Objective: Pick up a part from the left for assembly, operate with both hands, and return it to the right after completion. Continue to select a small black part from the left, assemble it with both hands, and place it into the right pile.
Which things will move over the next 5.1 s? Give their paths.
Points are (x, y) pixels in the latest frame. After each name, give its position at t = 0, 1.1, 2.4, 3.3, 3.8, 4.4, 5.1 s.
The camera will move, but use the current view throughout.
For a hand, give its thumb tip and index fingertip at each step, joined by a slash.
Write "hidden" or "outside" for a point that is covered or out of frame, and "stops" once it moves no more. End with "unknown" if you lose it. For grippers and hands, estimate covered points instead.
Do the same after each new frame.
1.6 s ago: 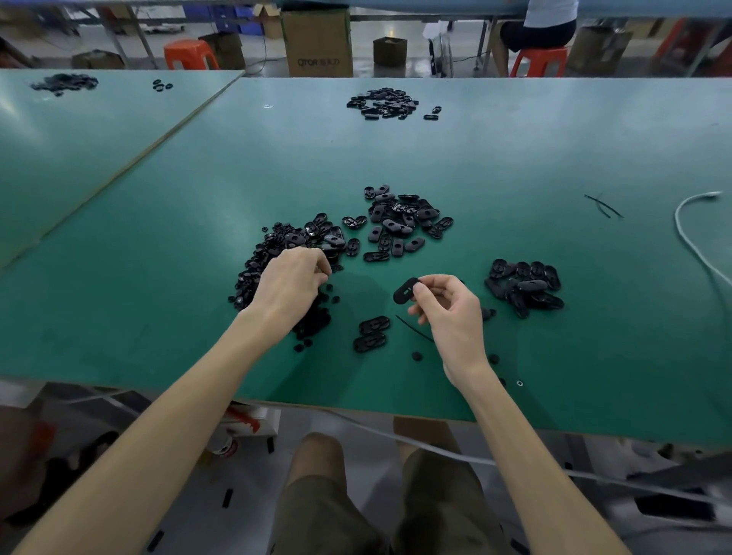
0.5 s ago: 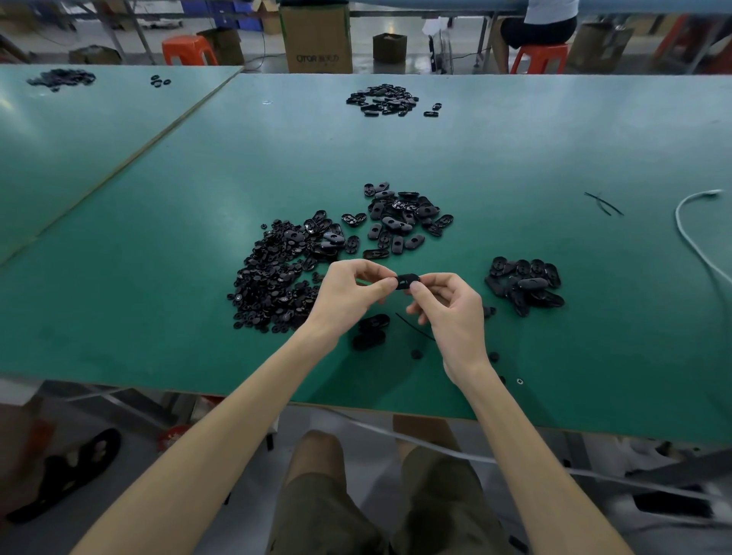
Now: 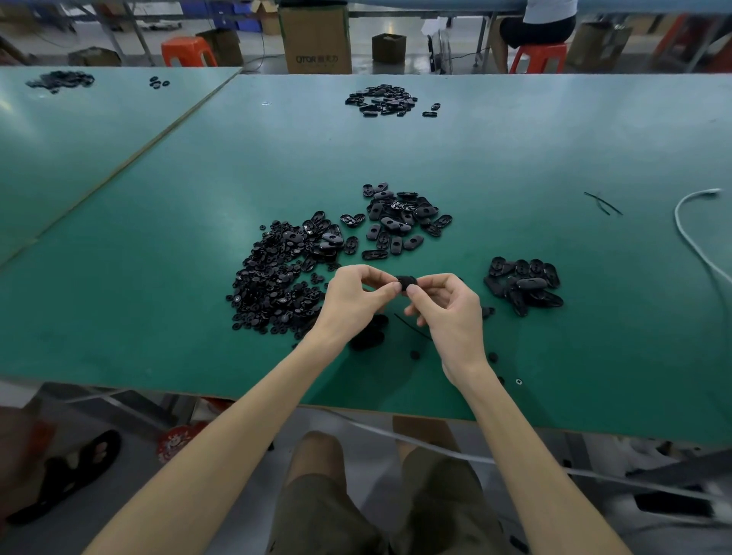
black oval plastic shell: (406, 283) (399, 283) (388, 293) (438, 256) (529, 280) stops
black oval plastic shell: (351, 245) (351, 245) (351, 245) (351, 245) (351, 245) (352, 246) (404, 280)
left hand: (396, 285)/(392, 287) (394, 285)/(396, 276) (386, 299)/(395, 286) (433, 262)/(439, 251) (467, 252)/(480, 245) (350, 243)/(352, 246) (367, 271)/(370, 268)
right hand: (411, 290)/(417, 289) (384, 302)/(390, 310) (402, 294)/(405, 289) (419, 280)/(414, 283) (423, 288)/(415, 295) (420, 286)/(413, 284) (412, 287)/(415, 282)

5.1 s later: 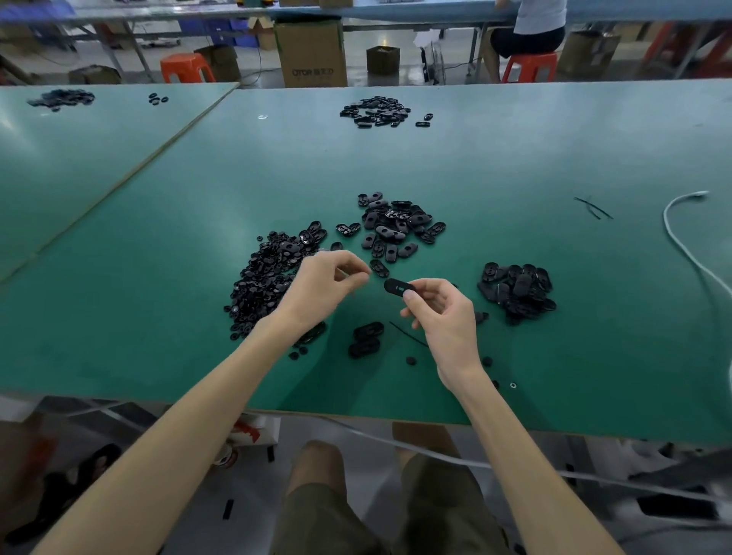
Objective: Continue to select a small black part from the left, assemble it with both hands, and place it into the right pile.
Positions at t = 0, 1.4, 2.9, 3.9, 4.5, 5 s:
left hand: (363, 279)/(366, 276) (377, 277)/(377, 282) (390, 295)/(388, 293) (385, 294)/(387, 289) (391, 301)/(390, 296) (392, 303)/(393, 297)

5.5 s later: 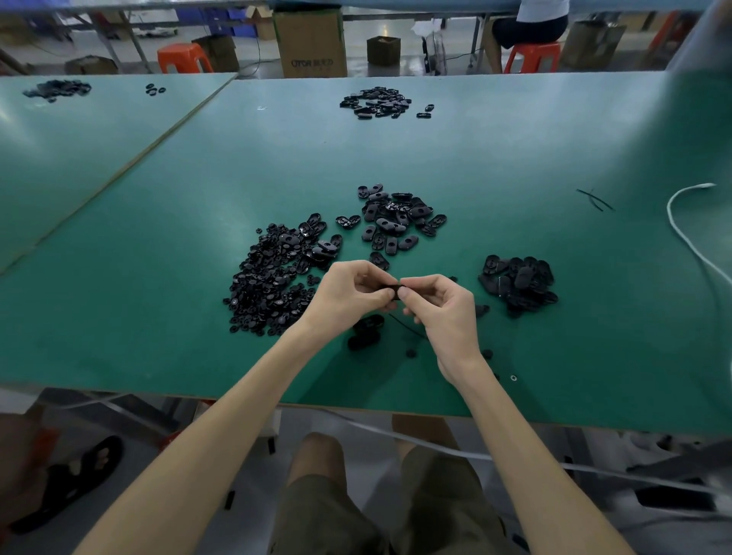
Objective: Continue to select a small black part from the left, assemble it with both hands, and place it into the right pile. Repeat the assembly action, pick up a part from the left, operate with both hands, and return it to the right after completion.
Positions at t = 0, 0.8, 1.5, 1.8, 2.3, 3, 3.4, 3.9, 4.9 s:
black oval plastic shell: (395, 291) (518, 270) (522, 277) stops
black oval plastic shell: (482, 310) (482, 310) (479, 307) (437, 241) (410, 276) (408, 278) (405, 278) stops
left hand: (388, 294)/(391, 288) (505, 264)/(514, 250) (473, 309)/(466, 296) (444, 248)/(436, 235) (377, 265)/(376, 265) (326, 285)/(326, 281) (326, 277)/(323, 277) (347, 275)/(342, 273) (395, 279)/(392, 275)
right hand: (401, 292)/(403, 286) (420, 302)/(417, 301) (457, 305)/(413, 301) (408, 288)/(407, 285) (416, 284)/(415, 280) (413, 288)/(411, 275) (412, 288)/(410, 275) (410, 286)/(410, 276) (404, 288)/(403, 278)

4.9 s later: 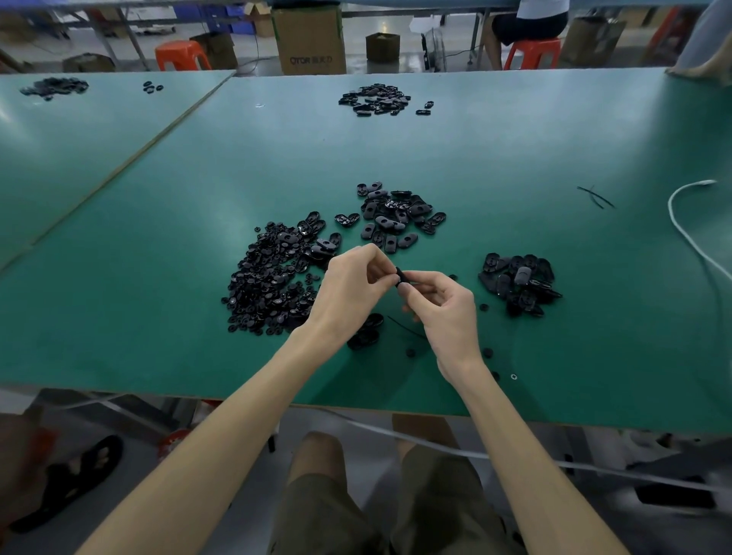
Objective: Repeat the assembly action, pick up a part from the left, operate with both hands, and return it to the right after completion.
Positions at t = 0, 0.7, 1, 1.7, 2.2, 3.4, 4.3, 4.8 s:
black oval plastic shell: (401, 277) (398, 280) (397, 280) (397, 282) (395, 282) (399, 288) stops
left hand: (394, 278)/(391, 274) (390, 278)/(388, 274) (383, 276)/(387, 272) (392, 282)/(391, 275) (389, 284)/(390, 275) (393, 291)/(389, 288) (393, 294)/(396, 289) (394, 294)/(395, 287)

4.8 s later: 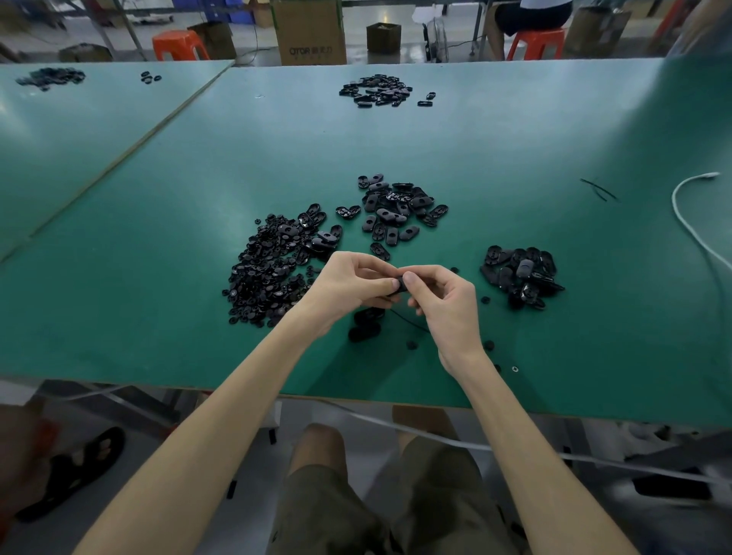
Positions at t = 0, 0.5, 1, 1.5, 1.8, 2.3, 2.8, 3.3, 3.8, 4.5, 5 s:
black oval plastic shell: (400, 284) (403, 283) (402, 285) (400, 282) (392, 281) (390, 280) (388, 280) (385, 281) (389, 282) (395, 284) (396, 282)
left hand: (396, 286)/(397, 279) (397, 284)/(397, 278) (395, 286)/(399, 282) (395, 286)/(398, 281) (389, 284)/(393, 276) (383, 282)/(391, 272) (382, 279)/(392, 271) (381, 278)/(389, 272) (383, 281)/(391, 275) (390, 288)/(393, 282) (391, 289)/(396, 280)

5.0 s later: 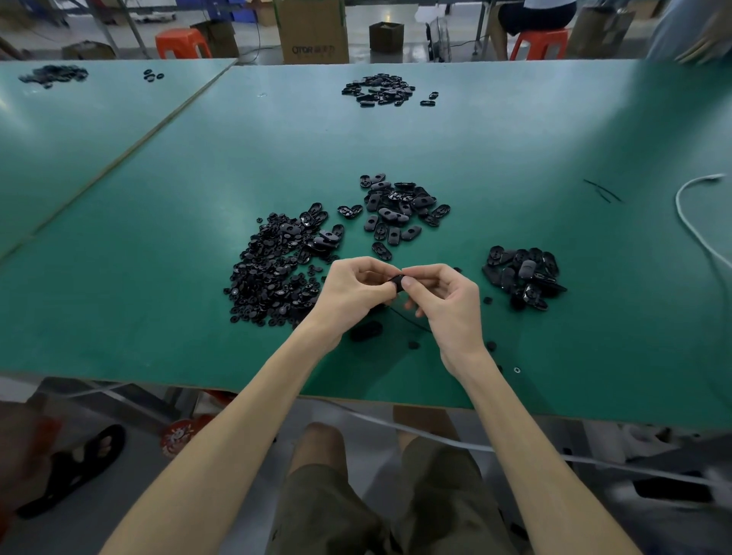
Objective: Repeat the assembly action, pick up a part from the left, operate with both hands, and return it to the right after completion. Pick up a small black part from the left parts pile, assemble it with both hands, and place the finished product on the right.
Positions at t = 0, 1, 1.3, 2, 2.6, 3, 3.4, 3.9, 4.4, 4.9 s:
black oval plastic shell: (397, 283) (415, 261) (498, 240) (521, 263) stops
black oval plastic shell: (382, 251) (382, 251) (382, 251) (385, 244) (398, 266) (400, 275) stops
left hand: (392, 289)/(397, 281) (405, 270)/(408, 259) (482, 244)/(485, 235) (389, 246)/(391, 239) (408, 265)/(394, 262) (380, 260)/(383, 249) (335, 281)/(330, 275) (340, 287)/(336, 283) (384, 269)/(376, 268) (389, 275)/(387, 268)
right hand: (405, 283)/(405, 277) (420, 271)/(421, 262) (423, 282)/(416, 280) (417, 279)/(416, 269) (423, 268)/(413, 272) (416, 276)/(411, 272) (411, 278)/(410, 271) stops

